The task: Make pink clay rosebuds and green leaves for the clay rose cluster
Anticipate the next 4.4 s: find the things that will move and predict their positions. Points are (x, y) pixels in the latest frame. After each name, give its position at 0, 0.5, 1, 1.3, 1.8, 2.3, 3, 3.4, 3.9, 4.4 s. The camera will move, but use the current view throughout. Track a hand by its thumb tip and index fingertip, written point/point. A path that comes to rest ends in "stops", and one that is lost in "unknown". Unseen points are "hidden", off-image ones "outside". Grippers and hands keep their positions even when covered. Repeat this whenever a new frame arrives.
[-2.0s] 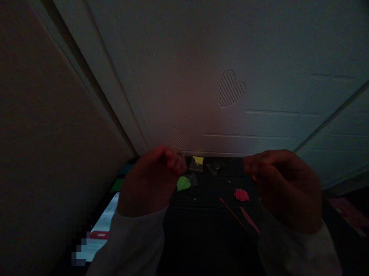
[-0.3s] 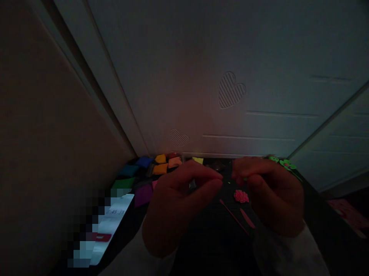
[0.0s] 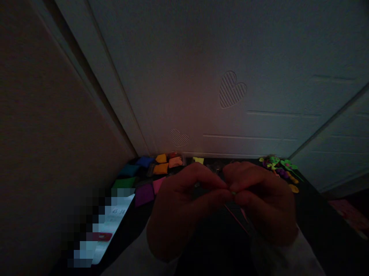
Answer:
tiny light green clay piece: (234, 193) (223, 187) (245, 192) (260, 195) (288, 201) (225, 202) (199, 202) (199, 204) (199, 206) (201, 203)
left hand: (227, 194)/(225, 191) (217, 191)/(209, 176) (218, 188)/(209, 168) (197, 167)/(195, 161) (200, 196)/(201, 196) (197, 199)/(198, 200) (197, 198)/(195, 195) (196, 195)/(193, 196) (196, 196)/(196, 189) (197, 202)/(196, 201)
right hand: (235, 198)/(234, 191) (243, 205)/(224, 183) (224, 190)/(221, 185) (242, 170)/(243, 165) (280, 208)/(291, 199) (199, 200)/(198, 198) (198, 203)/(201, 202) (196, 210)/(199, 207) (198, 210)/(200, 205) (198, 207)/(202, 203)

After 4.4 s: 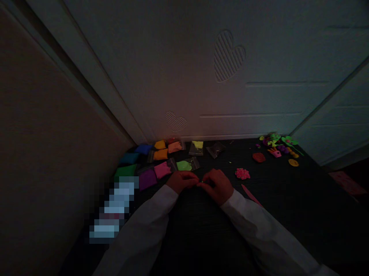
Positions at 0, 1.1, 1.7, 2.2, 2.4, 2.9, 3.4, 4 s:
left hand: (198, 182)/(197, 181) (198, 184)/(196, 185) (195, 177)/(195, 175) (192, 172)/(193, 166) (195, 177)/(195, 174) (196, 180)/(193, 179) (197, 178)/(195, 179) (193, 174)/(197, 166)

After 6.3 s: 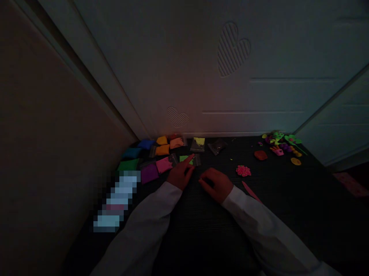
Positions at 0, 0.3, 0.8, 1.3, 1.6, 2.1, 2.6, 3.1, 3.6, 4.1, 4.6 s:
left hand: (193, 169)/(194, 155) (193, 169)/(194, 155) (193, 167)/(193, 157) (193, 169)/(194, 155) (193, 169)/(196, 157) (192, 169)/(195, 158) (195, 171)/(196, 169) stops

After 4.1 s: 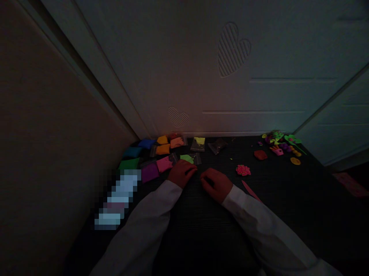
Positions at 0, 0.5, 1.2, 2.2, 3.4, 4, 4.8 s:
right hand: (203, 182)/(200, 179) (203, 183)/(200, 180) (199, 192)/(197, 189) (206, 196)/(201, 190) (206, 210)/(199, 198) (207, 210)/(200, 198) (202, 198)/(200, 193)

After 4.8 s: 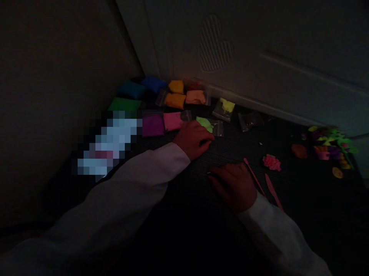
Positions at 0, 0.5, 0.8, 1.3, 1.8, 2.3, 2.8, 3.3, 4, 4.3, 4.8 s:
right hand: (211, 178)/(209, 171) (216, 178)/(216, 175) (218, 181)/(216, 175) (212, 176)/(215, 172) (215, 176)/(216, 172) (215, 175)/(215, 173) (218, 179)/(218, 173) (216, 177)/(216, 170) (220, 181)/(217, 174) (221, 182)/(214, 172) (220, 182)/(214, 172)

